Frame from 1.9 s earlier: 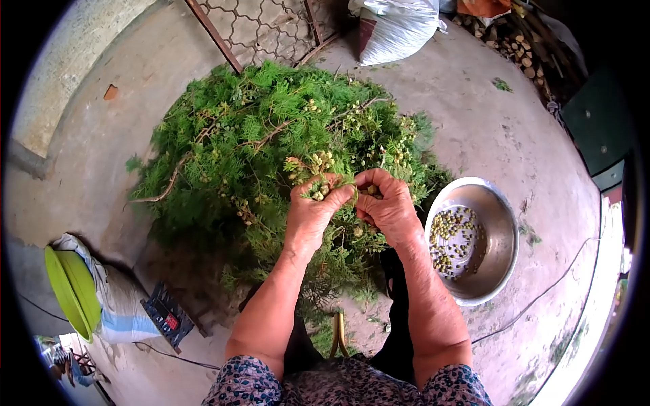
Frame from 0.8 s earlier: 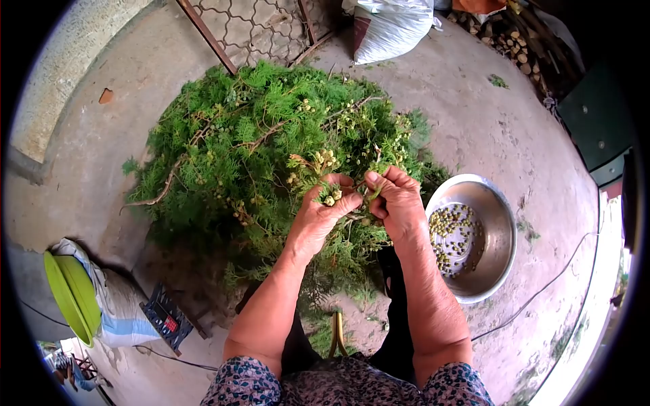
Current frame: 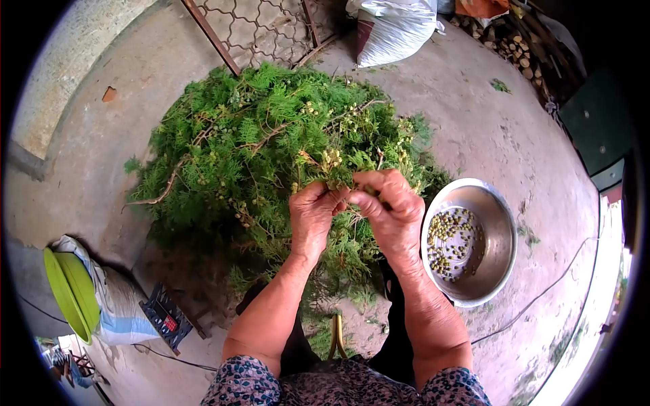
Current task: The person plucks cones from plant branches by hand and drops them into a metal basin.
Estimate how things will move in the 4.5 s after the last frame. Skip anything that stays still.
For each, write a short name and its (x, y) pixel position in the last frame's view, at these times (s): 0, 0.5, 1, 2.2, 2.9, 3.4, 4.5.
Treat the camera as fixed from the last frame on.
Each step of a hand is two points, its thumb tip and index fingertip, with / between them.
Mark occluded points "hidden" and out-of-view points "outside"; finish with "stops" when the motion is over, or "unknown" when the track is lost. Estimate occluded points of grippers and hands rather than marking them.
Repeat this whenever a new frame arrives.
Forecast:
leafy cypress branch with cones: (337, 198) (333, 200) (344, 206) (344, 202) (331, 199) (327, 204) (325, 205)
left hand: (343, 189)/(341, 193) (338, 200)/(334, 201) (336, 190)/(330, 196) (315, 182)/(310, 183) (329, 198)/(319, 195) (334, 195)/(331, 185) (336, 203)/(332, 197)
right hand: (351, 198)/(360, 180) (336, 201)/(345, 179) (416, 171)/(406, 178) (363, 206)/(359, 198) (329, 208)/(329, 204) (345, 191)/(341, 186) (348, 181)/(341, 182)

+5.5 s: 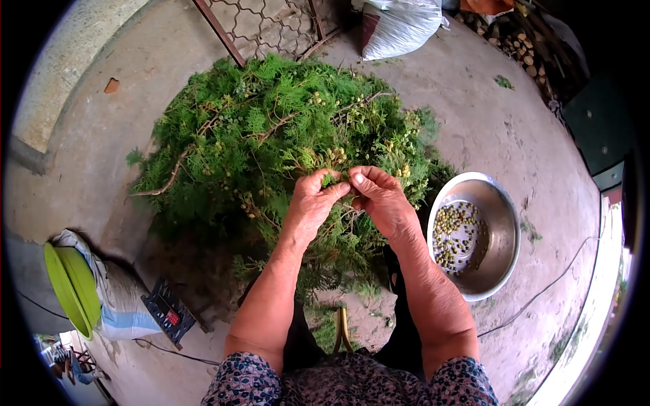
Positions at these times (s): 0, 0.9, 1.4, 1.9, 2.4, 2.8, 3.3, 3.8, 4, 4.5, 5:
left hand: (347, 183)/(344, 177) (301, 162)/(298, 159) (307, 166)/(304, 167) (326, 196)/(316, 196) (337, 193)/(326, 204) (339, 195)/(337, 201) (344, 190)/(332, 201) (346, 190)/(339, 199) (348, 188)/(341, 194) (347, 188)/(347, 193) (307, 170)/(311, 175)
right hand: (359, 173)/(352, 175) (445, 186)/(442, 179) (367, 195)/(360, 188) (340, 201)/(338, 200) (345, 194)/(342, 193) (346, 191)/(342, 186) (364, 183)/(361, 171) (352, 183)/(352, 182) (366, 179)/(362, 173) (359, 180)/(353, 178) (397, 175)/(388, 168)

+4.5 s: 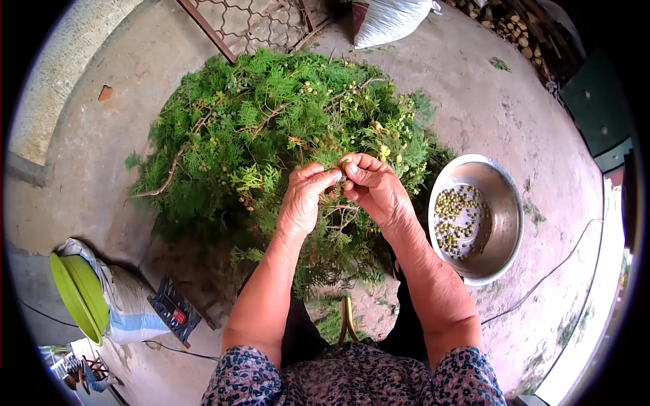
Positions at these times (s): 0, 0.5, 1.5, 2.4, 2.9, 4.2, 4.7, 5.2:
leafy cypress branch with cones: (331, 195) (330, 193) (329, 188) (330, 192) (327, 193) (318, 188) (322, 191) (331, 192)
left hand: (338, 173)/(339, 177) (296, 157)/(301, 162) (322, 168)/(319, 170) (340, 173)/(341, 167) (335, 178)/(336, 169) (348, 181)/(338, 176) (346, 179)/(343, 180) (327, 167)/(324, 171)
right hand: (349, 163)/(344, 162) (387, 156)/(378, 149) (340, 183)/(343, 188) (346, 164)/(344, 168) (348, 166)/(343, 172) (346, 165)/(343, 168) (361, 157)/(354, 167) (357, 176)/(353, 172)

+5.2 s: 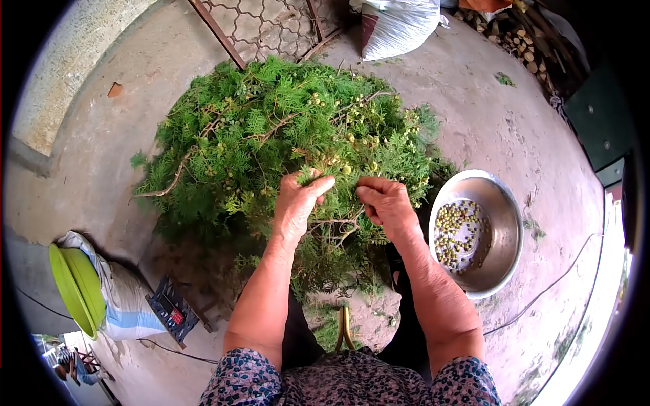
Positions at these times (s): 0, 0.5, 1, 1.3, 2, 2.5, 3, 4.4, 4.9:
leafy cypress branch with cones: (335, 203) (335, 203) (336, 204) (334, 204) (333, 206) (338, 208) (329, 217) (317, 210) (322, 209)
left hand: (332, 179)/(329, 183) (341, 190)/(340, 189) (347, 198)/(346, 199) (342, 193)/(339, 195) (339, 186)/(338, 187) (348, 194)/(344, 195) (318, 187)/(318, 189) (306, 209)/(298, 206) (342, 213)/(341, 197)
right hand: (361, 188)/(358, 185) (347, 195)/(345, 192) (354, 183)/(349, 190) (371, 177)/(362, 183) (342, 199)/(338, 201) (351, 190)/(349, 189) (442, 194)/(438, 190) (329, 225)/(334, 221) (346, 238)/(341, 233)

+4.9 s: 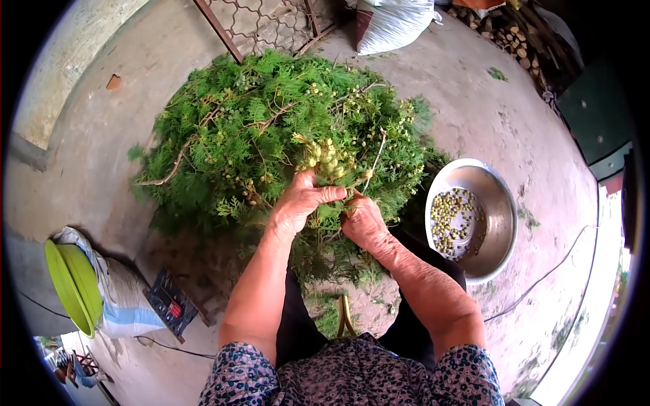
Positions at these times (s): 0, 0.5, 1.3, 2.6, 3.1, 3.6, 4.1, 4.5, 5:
leafy cypress branch with cones: (325, 188) (326, 182) (327, 180) (329, 179) (333, 184) (333, 176) stops
left hand: (346, 189)/(344, 174) (351, 175)/(347, 168) (347, 180)/(343, 168) (356, 183)/(347, 182) (368, 202)/(365, 190) (355, 176)/(353, 168) (354, 179)/(354, 172) (360, 184)/(357, 178) (356, 174)/(352, 172)
right hand: (347, 218)/(342, 214) (368, 175)/(366, 156) (363, 174)/(355, 169) (369, 163)/(362, 171) (357, 175)/(352, 179) (367, 167)/(363, 170) (373, 159)/(365, 167) (359, 173)/(360, 179) (373, 167)/(367, 171)

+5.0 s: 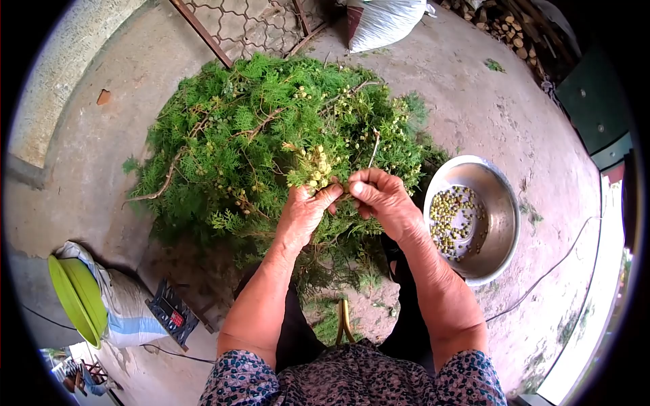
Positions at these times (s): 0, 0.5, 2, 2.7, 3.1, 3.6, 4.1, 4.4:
left hand: (341, 186)/(338, 183) (353, 186)/(352, 186) (354, 191)/(355, 188) (350, 192)/(348, 196) (353, 197)/(351, 194) (351, 195)/(348, 195) (341, 205)/(351, 201) (359, 205)/(351, 210)
right hand: (358, 178)/(353, 182) (400, 172)/(398, 178) (363, 186)/(361, 181) (363, 186)/(360, 182) (368, 180)/(360, 187) (373, 175)/(368, 178) (348, 200)/(349, 190) (358, 188)/(356, 191)

